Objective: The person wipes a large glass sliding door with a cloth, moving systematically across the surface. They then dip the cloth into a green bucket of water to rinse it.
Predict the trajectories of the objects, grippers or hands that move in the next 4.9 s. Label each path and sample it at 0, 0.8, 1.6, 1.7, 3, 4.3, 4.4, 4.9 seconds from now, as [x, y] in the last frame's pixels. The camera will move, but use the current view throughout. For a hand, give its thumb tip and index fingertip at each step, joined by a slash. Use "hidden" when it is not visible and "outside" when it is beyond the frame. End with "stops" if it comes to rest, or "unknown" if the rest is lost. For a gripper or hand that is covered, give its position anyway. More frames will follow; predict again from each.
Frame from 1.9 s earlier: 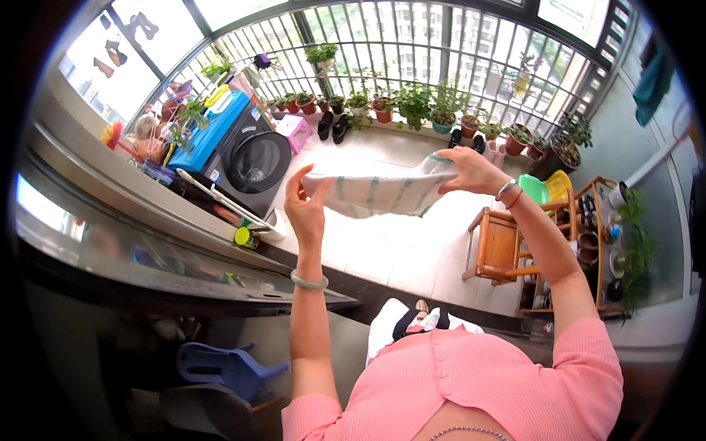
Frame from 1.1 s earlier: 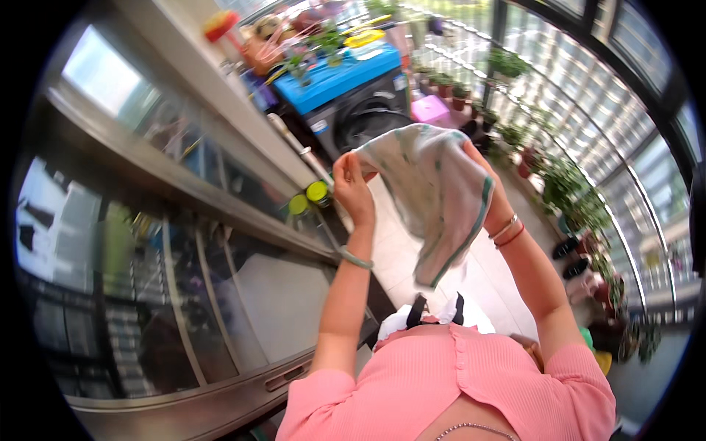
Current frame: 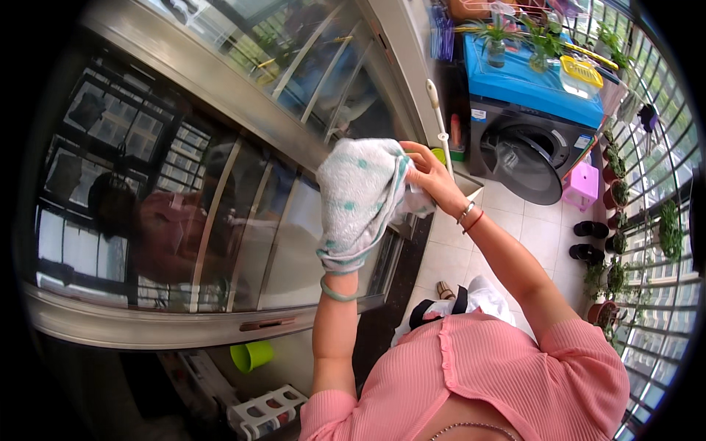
white cloth with green stripes: [362, 198] [294, 48] [318, 69] [315, 62] [382, 120] [377, 135] [381, 131] hidden
white long-handled broom and dustpan set: [447, 154] [447, 154] [447, 154] [447, 154] [447, 154] [449, 157] [453, 160] [477, 167]
left hand: [373, 188]/[375, 175] [328, 133]/[325, 124] [315, 114]/[304, 66] [315, 111]/[305, 62] [348, 125]/[349, 86] [457, 147]/[442, 142] [457, 148]/[447, 142] [482, 137]/[483, 137]
right hand: [406, 167]/[399, 151] [310, 85]/[286, 53] [300, 99]/[298, 73] [297, 90]/[295, 65] [374, 110]/[382, 105] [370, 132]/[379, 121] [371, 133]/[379, 119] unknown

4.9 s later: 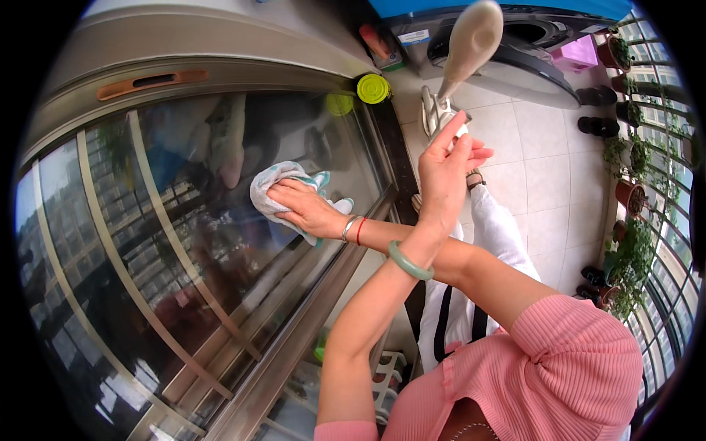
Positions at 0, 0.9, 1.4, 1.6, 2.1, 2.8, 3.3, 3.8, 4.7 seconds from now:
white cloth with green stripes: hidden hidden [297, 194] [300, 201] [284, 168] [310, 130] [338, 124] [350, 127] [360, 119]
white long-handled broom and dustpan set: [443, 108] [502, 145] stops
left hand: [465, 137]/[459, 117] [460, 199]/[464, 188] [325, 203]/[309, 206] [303, 215]/[285, 212] [270, 188]/[274, 165] [301, 138]/[299, 117] [336, 130]/[333, 115] [350, 130]/[345, 118] [353, 118]/[352, 115]

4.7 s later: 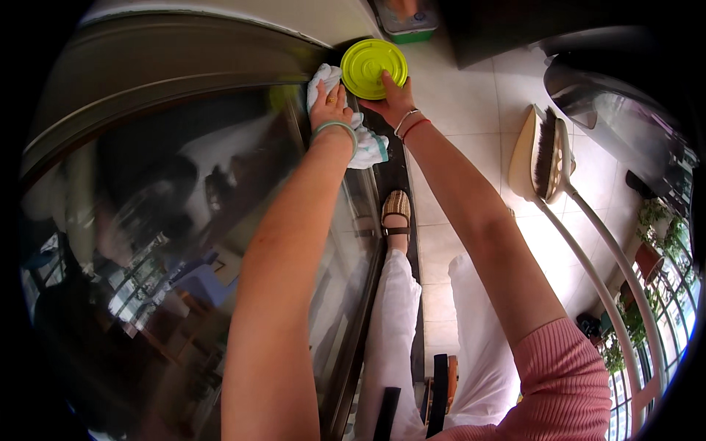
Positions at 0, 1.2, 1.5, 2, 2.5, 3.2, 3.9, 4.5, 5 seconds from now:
white cloth with green stripes: [347, 123] [331, 80] [320, 62] [344, 92] [353, 145] [272, 249] [327, 124] [366, 165] [349, 250]
jar with lime-green lid: [374, 69] [426, 74] stops
left hand: [335, 121]/[333, 114] [304, 99]/[306, 73] [287, 74]/[286, 53] [339, 88]/[331, 64] [349, 156]/[339, 136] [254, 261]/[250, 193] [324, 134]/[316, 101] [357, 178]/[351, 155] [338, 253]/[336, 227]
right hand: [383, 70]/[392, 68] [303, 127]/[322, 87] [305, 106]/[316, 70] [347, 117]/[352, 100] [352, 187]/[357, 173] [266, 378]/[260, 347] [312, 190]/[312, 164] [353, 217]/[354, 199] [330, 318]/[328, 298]

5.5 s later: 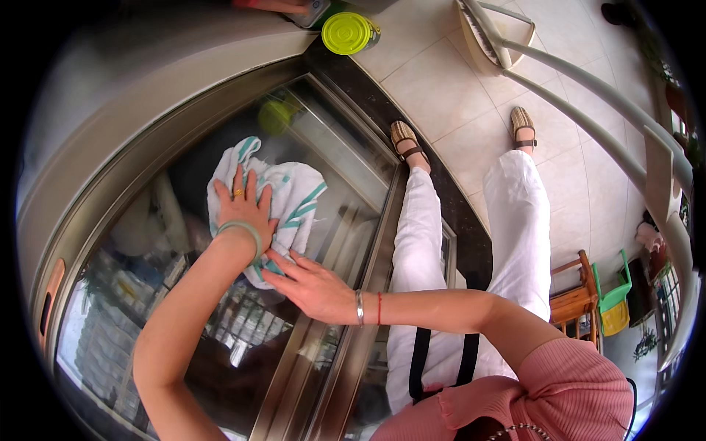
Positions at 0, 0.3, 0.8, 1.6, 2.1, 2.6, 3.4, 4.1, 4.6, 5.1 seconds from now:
white cloth with green stripes: [270, 204] [302, 162] [316, 103] [378, 149] [368, 203] [297, 279] [367, 173] [302, 111] [374, 180] [303, 104]
right hand: [288, 292]/[267, 270] [309, 224]/[294, 202] [329, 138]/[319, 127] [390, 183]/[383, 173] [363, 252]/[358, 239] [306, 372]/[294, 355] [365, 212]/[363, 202] [317, 146]/[308, 132] [373, 220]/[372, 201] [305, 142]/[304, 122]

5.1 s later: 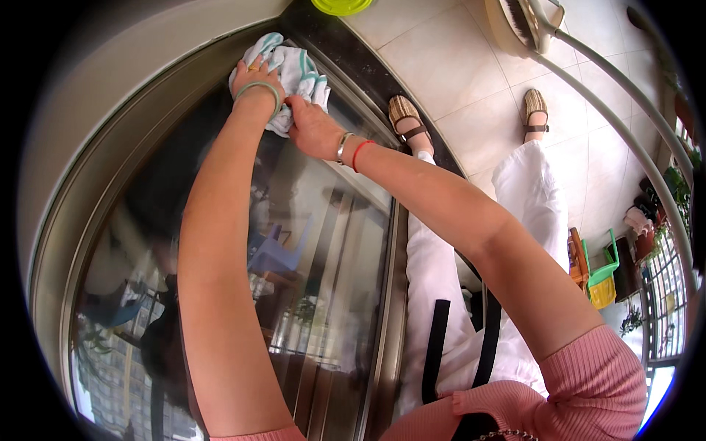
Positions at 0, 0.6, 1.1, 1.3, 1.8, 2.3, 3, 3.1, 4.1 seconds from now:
white cloth with green stripes: [285, 79] [347, 226] [317, 395] [293, 438] [327, 308] [275, 192] outside outside [274, 228]
left hand: [271, 100]/[272, 75] [345, 239]/[343, 214] [310, 410]/[314, 378] outside/[296, 422] [326, 315]/[323, 276] [286, 215]/[267, 172] outside outside [290, 241]/[273, 203]
right hand: [291, 131]/[288, 104] [353, 310]/[349, 286] outside outside [347, 386]/[336, 370] [312, 267]/[288, 234] outside outside [317, 266]/[283, 255]

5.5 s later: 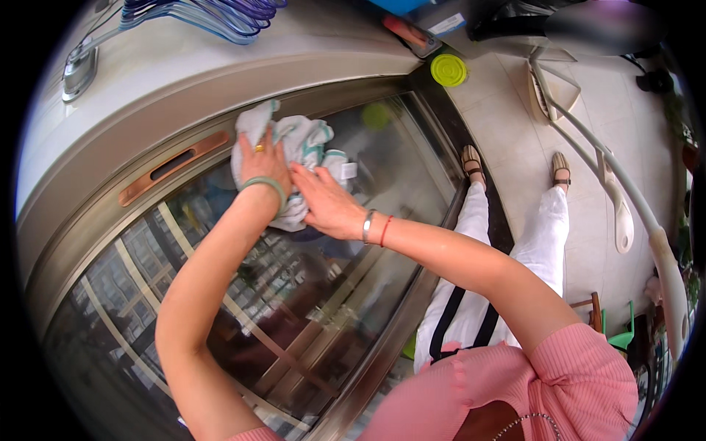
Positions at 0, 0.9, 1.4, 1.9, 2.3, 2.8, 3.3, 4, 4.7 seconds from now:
white cloth with green stripes: [289, 161] [375, 118] [271, 142] [185, 249] [299, 326] [288, 356] [182, 235] [324, 356] [390, 289]
left hand: [288, 164]/[278, 137] [372, 117]/[370, 105] [262, 145]/[258, 124] [176, 264]/[163, 227] [302, 339]/[290, 310] [296, 379]/[279, 361] [168, 238]/[159, 208] [335, 377]/[316, 362] [394, 305]/[387, 290]
right hand: [307, 211]/[293, 171] [373, 155]/[375, 131] [279, 202]/[262, 169] [232, 330]/[189, 303] [347, 376]/[318, 377] [334, 372]/[318, 387] [213, 251]/[179, 262] [365, 360]/[347, 377] [416, 305]/[394, 309]

